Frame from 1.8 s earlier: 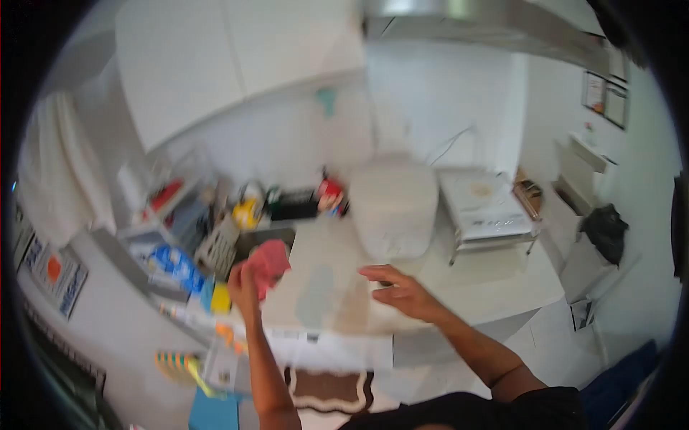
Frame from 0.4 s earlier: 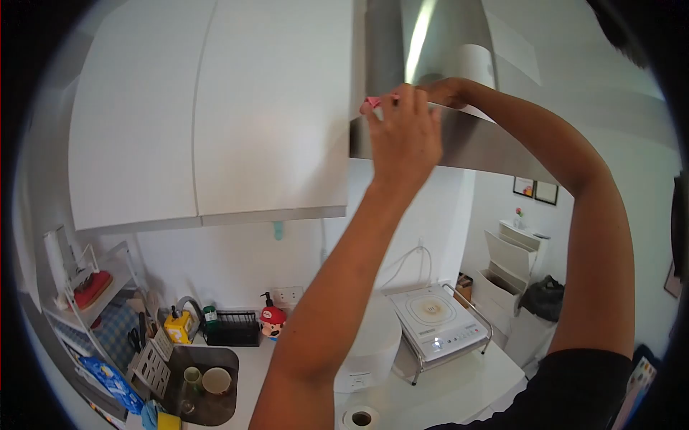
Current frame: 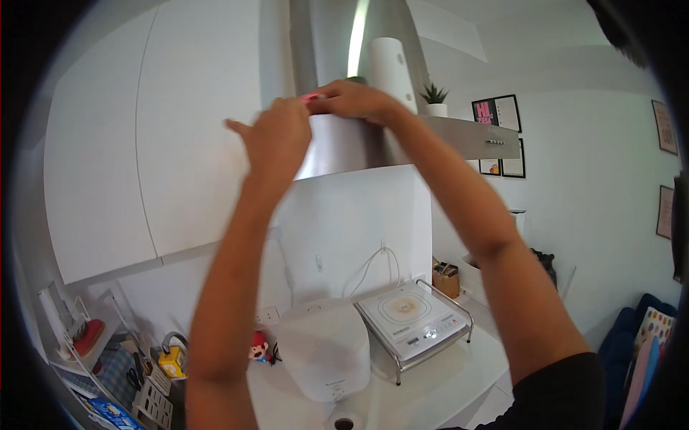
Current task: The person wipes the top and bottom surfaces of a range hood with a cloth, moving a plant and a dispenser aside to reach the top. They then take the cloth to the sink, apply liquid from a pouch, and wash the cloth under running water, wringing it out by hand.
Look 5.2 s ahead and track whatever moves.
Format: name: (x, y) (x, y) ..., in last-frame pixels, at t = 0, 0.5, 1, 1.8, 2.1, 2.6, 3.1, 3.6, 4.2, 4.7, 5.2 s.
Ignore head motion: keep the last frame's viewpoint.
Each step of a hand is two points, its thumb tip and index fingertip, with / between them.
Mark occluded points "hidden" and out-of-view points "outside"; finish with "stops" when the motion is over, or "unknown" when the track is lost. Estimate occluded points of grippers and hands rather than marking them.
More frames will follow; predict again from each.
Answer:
pink cloth: (311, 99) (333, 104) (353, 109) (475, 116) (483, 118) (482, 117) (477, 118) (454, 116) (445, 132) (441, 140) (419, 141)
white air freshener dispenser: (391, 73) (393, 75) (397, 41) (390, 71) (391, 75) (387, 80) (410, 79) stops
small plant in white pot: (435, 102) (435, 102) (435, 102) (435, 102) (435, 102) (435, 102) (432, 104) (431, 69) (437, 102) hidden hidden
left hand: (304, 104)/(294, 109) (425, 94)/(381, 78) (430, 44)/(391, 42) (416, 87)/(378, 82) (415, 97)/(379, 91) (412, 99)/(376, 100) (454, 116)/(422, 103) (451, 86)/(431, 80) (450, 120)/(438, 119) (451, 117)/(438, 119) (475, 120)/(459, 114)
right hand: (302, 109)/(303, 110) (329, 115)/(318, 109) (359, 124)/(348, 124) (479, 129)/(474, 116) (488, 129)/(484, 119) (489, 125)/(485, 117) (482, 119)/(469, 118) (466, 128)/(448, 129) (476, 126)/(463, 121) (441, 137)/(430, 133) (413, 134)/(409, 136)

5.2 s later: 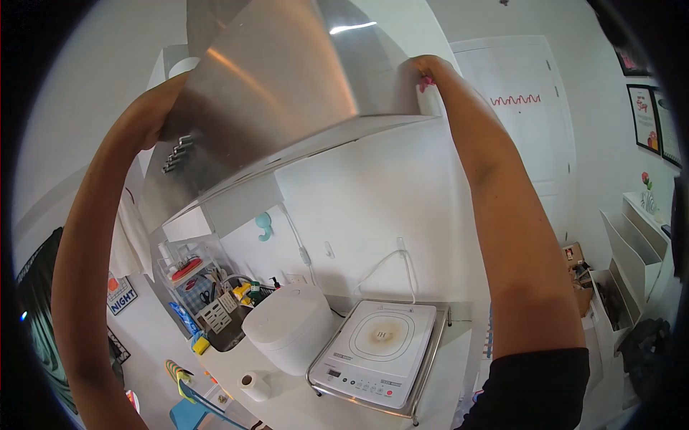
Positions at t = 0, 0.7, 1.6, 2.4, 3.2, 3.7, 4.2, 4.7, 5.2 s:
pink cloth: (425, 82) (419, 71) (418, 31) (457, 49) (432, 89) (438, 70) (454, 89) (448, 79) (456, 7)
small black and silver ornament: hidden hidden outside (348, 49) stops
left hand: (209, 85)/(219, 84) (208, 71)/(211, 65) outside (407, 86)/(393, 84) (434, 77)/(421, 79) (426, 28)/(404, 24) (519, 72)/(496, 61) (554, 265)/(544, 256) outside
right hand: (398, 75)/(403, 78) (369, 65)/(379, 67) (426, 25)/(415, 15) (462, 46)/(459, 41) (419, 83)/(407, 82) (441, 78)/(431, 63) (445, 109)/(453, 88) (429, 118)/(451, 75) (438, 123)/(501, 1)

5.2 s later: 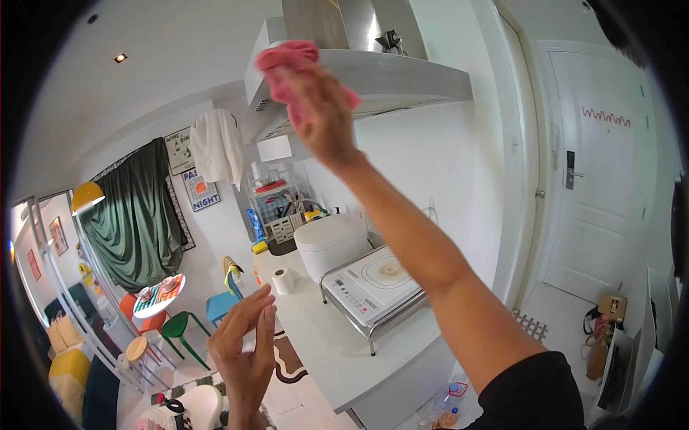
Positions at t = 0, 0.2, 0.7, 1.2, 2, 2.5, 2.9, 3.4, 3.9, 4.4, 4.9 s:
pink cloth: (293, 71) (389, 71) (356, 95) (434, 105) (337, 115) (349, 118) (334, 120) (279, 142) (255, 142) (235, 191) (246, 257)
left hand: (270, 309)/(270, 298) (255, 323)/(256, 315) (291, 210)/(288, 192) (307, 113)/(303, 87) (221, 235)/(214, 216) (224, 241)/(219, 226) (231, 234)/(229, 221) (226, 232)/(223, 221) (212, 227)/(210, 218) (218, 232)/(218, 224) (236, 250)/(243, 251)
right hand: (309, 101)/(289, 71) (400, 82)/(401, 52) (360, 94)/(367, 78) (437, 98)/(443, 89) (346, 89)/(336, 79) (359, 88)/(345, 79) (343, 93)/(333, 87) (280, 118)/(281, 114) (259, 133)/(257, 132) (231, 173)/(232, 171) (235, 247)/(237, 243)

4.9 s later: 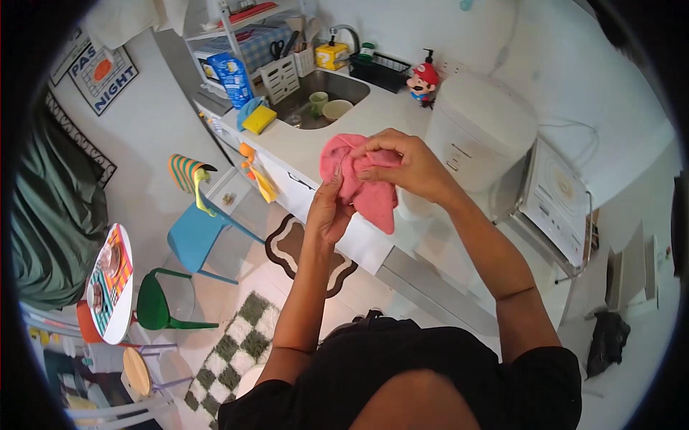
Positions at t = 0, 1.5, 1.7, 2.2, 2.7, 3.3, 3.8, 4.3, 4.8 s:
pink cloth: (361, 177) (320, 95) (320, 109) (312, 103) (314, 115) (308, 82) (306, 81) (306, 77) (320, 52)
blue Breeze detergent pouch: (231, 80) (202, 53) (239, 52) (357, 59) (367, 95) (349, 63) (341, 60) (348, 61) (366, 78)
left hand: (334, 167)/(351, 161) (192, 43)/(188, 41) (231, 35)/(229, 32) (329, 33)/(333, 30) (340, 102)/(353, 96) (305, 72)/(319, 71) (304, 71)/(317, 71) (299, 68)/(314, 65) (336, 58)/(340, 54)
right hand: (370, 171)/(364, 151) (320, 79)/(316, 74) (320, 86)/(328, 71) (356, 100)/(358, 89) (359, 119)/(375, 115) (352, 73)/(371, 65) (345, 65)/(368, 54) (349, 71)/(372, 62) (369, 95)/(395, 94)

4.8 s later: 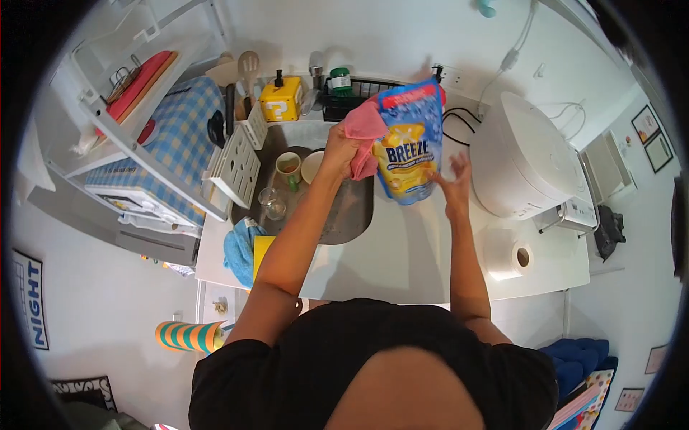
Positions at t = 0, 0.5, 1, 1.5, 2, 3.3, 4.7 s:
pink cloth: (364, 133) (349, 132) (317, 147) (315, 150) (323, 146) (338, 145) (320, 140)
blue Breeze detergent pouch: (409, 142) (443, 135) (446, 127) stops
left hand: (374, 130)/(373, 119) (343, 116)/(345, 111) (287, 135)/(306, 131) (284, 139)/(303, 132) (322, 133)/(324, 136) (314, 137)/(320, 135) (295, 120)/(302, 122)
right hand: (429, 170)/(452, 156) (465, 129)/(470, 122) (348, 97)/(350, 92) (305, 110)/(306, 108) (307, 111)/(304, 105) (315, 125)/(321, 130) (340, 122)/(334, 121)

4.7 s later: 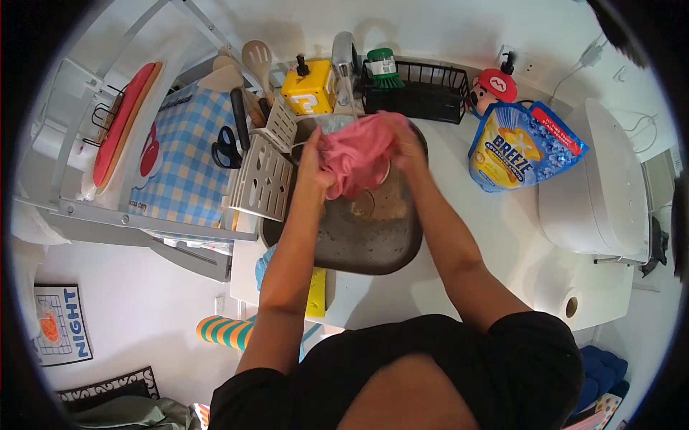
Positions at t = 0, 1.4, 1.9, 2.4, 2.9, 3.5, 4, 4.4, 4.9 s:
pink cloth: (358, 153) (352, 163) (346, 160) (350, 159) (366, 159) (365, 176) (354, 166) (360, 165) (363, 152)
left hand: (325, 126)/(335, 126) (337, 155)/(351, 151) (342, 146)/(353, 147) (328, 137)/(333, 133) (349, 153)/(358, 157) (364, 146)/(365, 150) (351, 146)/(361, 152) (357, 151)/(368, 152) (341, 135)/(352, 131)
right hand: (384, 123)/(376, 120) (352, 144)/(358, 153) (344, 142)/(348, 155) (361, 161)/(358, 150) (350, 148)/(355, 150) (362, 154)/(355, 130) (348, 145)/(349, 140) (348, 148)/(354, 148) (351, 129)/(345, 131)

